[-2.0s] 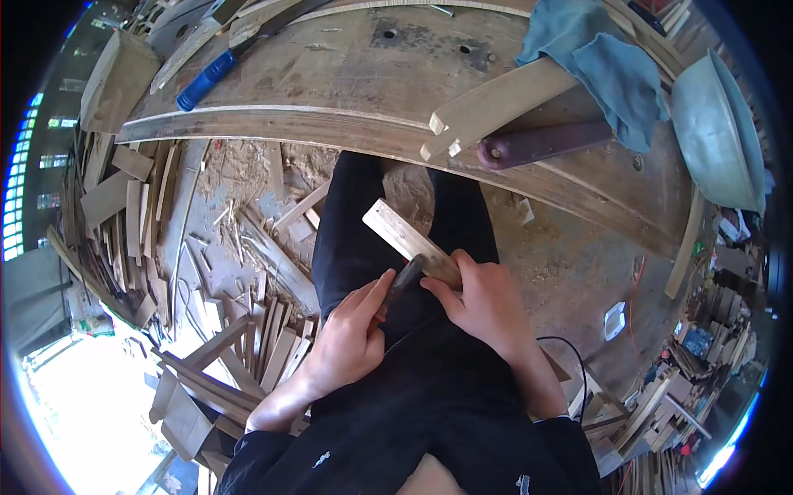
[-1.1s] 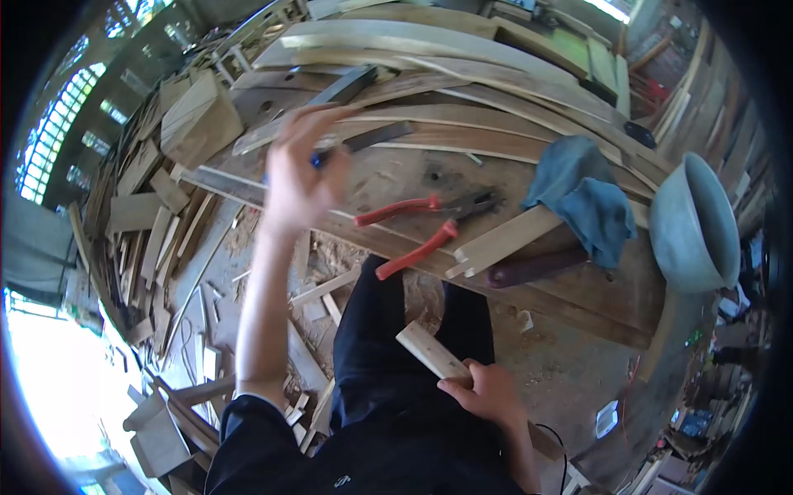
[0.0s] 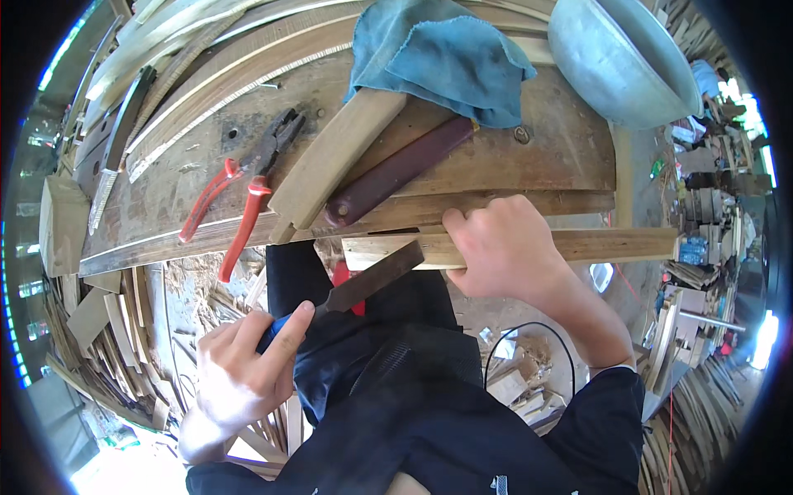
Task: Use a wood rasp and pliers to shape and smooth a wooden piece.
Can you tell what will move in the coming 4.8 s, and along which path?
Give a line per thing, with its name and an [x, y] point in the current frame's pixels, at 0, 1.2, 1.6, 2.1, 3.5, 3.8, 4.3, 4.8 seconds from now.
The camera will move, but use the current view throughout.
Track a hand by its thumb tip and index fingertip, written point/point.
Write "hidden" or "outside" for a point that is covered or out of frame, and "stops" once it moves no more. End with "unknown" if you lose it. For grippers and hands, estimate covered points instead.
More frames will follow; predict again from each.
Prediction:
flat wooden slat workpiece: [496, 247] [498, 241] [499, 231] [463, 257] [408, 276] [410, 279] [380, 269] [358, 307]
blue-handled wood rasp: [341, 297] [359, 289] [377, 307] [344, 299] [341, 284] [347, 281] [302, 294] [270, 346]
left hand: [285, 344]/[307, 308] [297, 334]/[331, 291] [329, 368]/[352, 336] [306, 334]/[299, 305] [339, 291]/[327, 300] [347, 291]/[335, 300] [301, 310]/[296, 314] [292, 348]/[289, 344]
right hand: [461, 262]/[473, 241] [466, 252]/[477, 234] [462, 240]/[473, 223] [447, 274]/[462, 245] [376, 278]/[375, 270] [374, 275]/[378, 268] [375, 269]/[378, 263] [358, 314]/[367, 310]

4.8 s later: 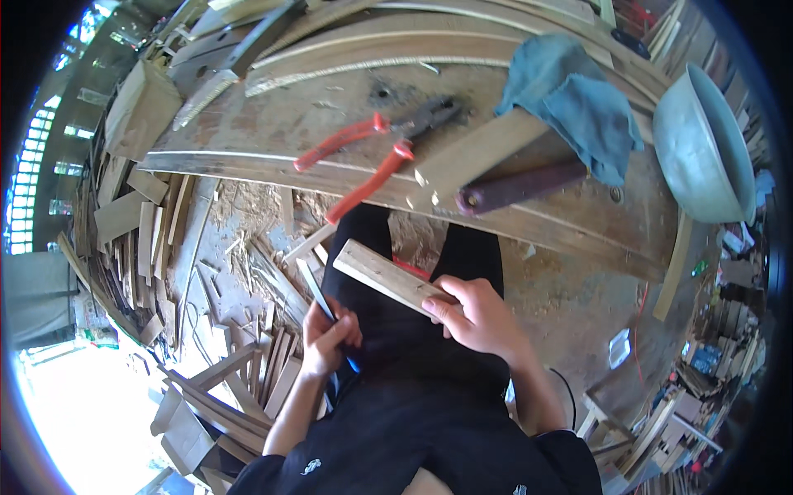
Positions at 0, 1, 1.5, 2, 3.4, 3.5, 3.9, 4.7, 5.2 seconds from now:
flat wooden slat workpiece: [428, 298] [444, 267] [446, 268] [432, 252] [396, 236] [397, 237] [393, 235] [404, 243] [417, 238]
red-handled pliers: [384, 141] [384, 141] [393, 149] [322, 98] stops
blue-handled wood rasp: [325, 307] [361, 253] [323, 220] [265, 139] [327, 227] [349, 213] [331, 206] [327, 205] [327, 198]
left hand: [346, 316]/[342, 311] [394, 256]/[367, 216] [353, 215]/[341, 181] [278, 146]/[269, 139] [329, 257]/[327, 211] [333, 255]/[337, 210] [324, 258]/[322, 208] [318, 225]/[332, 178] [335, 225]/[309, 199]
right hand: [427, 305]/[433, 305] [473, 343]/[492, 334] [476, 341]/[499, 337] [466, 340]/[490, 337] [435, 325]/[470, 327] [435, 326]/[468, 327] [435, 322]/[469, 325] [457, 322]/[491, 323] [486, 296]/[524, 293]

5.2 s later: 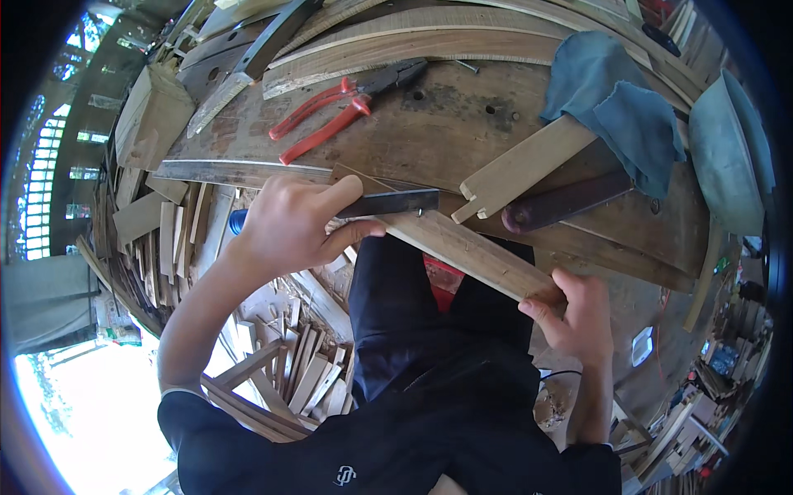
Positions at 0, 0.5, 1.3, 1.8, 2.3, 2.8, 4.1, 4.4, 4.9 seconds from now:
flat wooden slat workpiece: [452, 244] [441, 235] [441, 238] [437, 233] [439, 232] [433, 231] [445, 249] [456, 241] [453, 244]
blue-handled wood rasp: [359, 207] [357, 209] [354, 215] [343, 258] [364, 241] [364, 214] [416, 250] [417, 247] [390, 243]
left hand: [369, 235]/[339, 208] [358, 222]/[335, 220] [357, 217]/[329, 220] [356, 266]/[328, 220] [369, 262]/[367, 215] [362, 254]/[364, 206] [423, 270]/[407, 237] [414, 271]/[410, 238] [402, 269]/[387, 238]
right hand: [523, 305]/[561, 302] [519, 299]/[541, 280] [517, 301]/[547, 289] [505, 301]/[539, 295] [498, 311]/[531, 310] [495, 310]/[526, 310] [493, 347]/[493, 317] [496, 346]/[476, 319] [480, 355]/[472, 326]

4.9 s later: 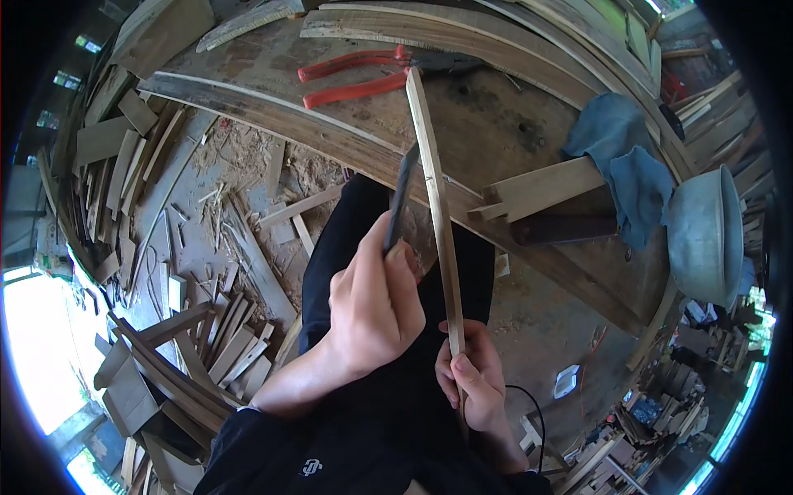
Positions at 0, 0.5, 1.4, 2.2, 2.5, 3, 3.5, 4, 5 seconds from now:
flat wooden slat workpiece: [444, 241] [438, 238] [444, 256] [430, 270] [428, 272] [430, 270] [435, 261] [451, 261] [435, 277]
blue-handled wood rasp: [395, 223] [400, 226] [378, 220] [386, 193] [327, 225] [372, 223] [394, 220] [404, 213] [400, 193]
left hand: [402, 252]/[393, 217] [396, 246]/[404, 216] [373, 248]/[374, 189] [361, 252]/[398, 203] [342, 254]/[357, 212] [347, 253]/[385, 210] [364, 255]/[404, 208] [382, 240]/[419, 195] [375, 238]/[418, 196]
right hand: [454, 355]/[442, 327] [443, 354]/[437, 325] [501, 333]/[431, 351] [486, 351]/[418, 370] [484, 347]/[416, 366] [491, 342]/[425, 358] [487, 344]/[420, 352] [483, 339]/[418, 339] [469, 350]/[422, 368]

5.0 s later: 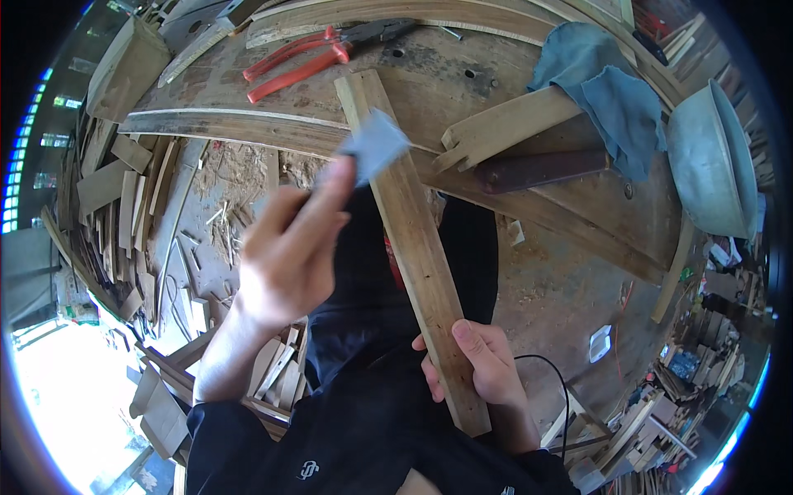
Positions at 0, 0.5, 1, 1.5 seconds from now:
blue-handled wood rasp: [356, 167] [329, 153] [364, 137] [289, 116]
left hand: [343, 216]/[370, 165] [326, 204]/[334, 144] [316, 185]/[350, 131] [287, 130]/[291, 78]

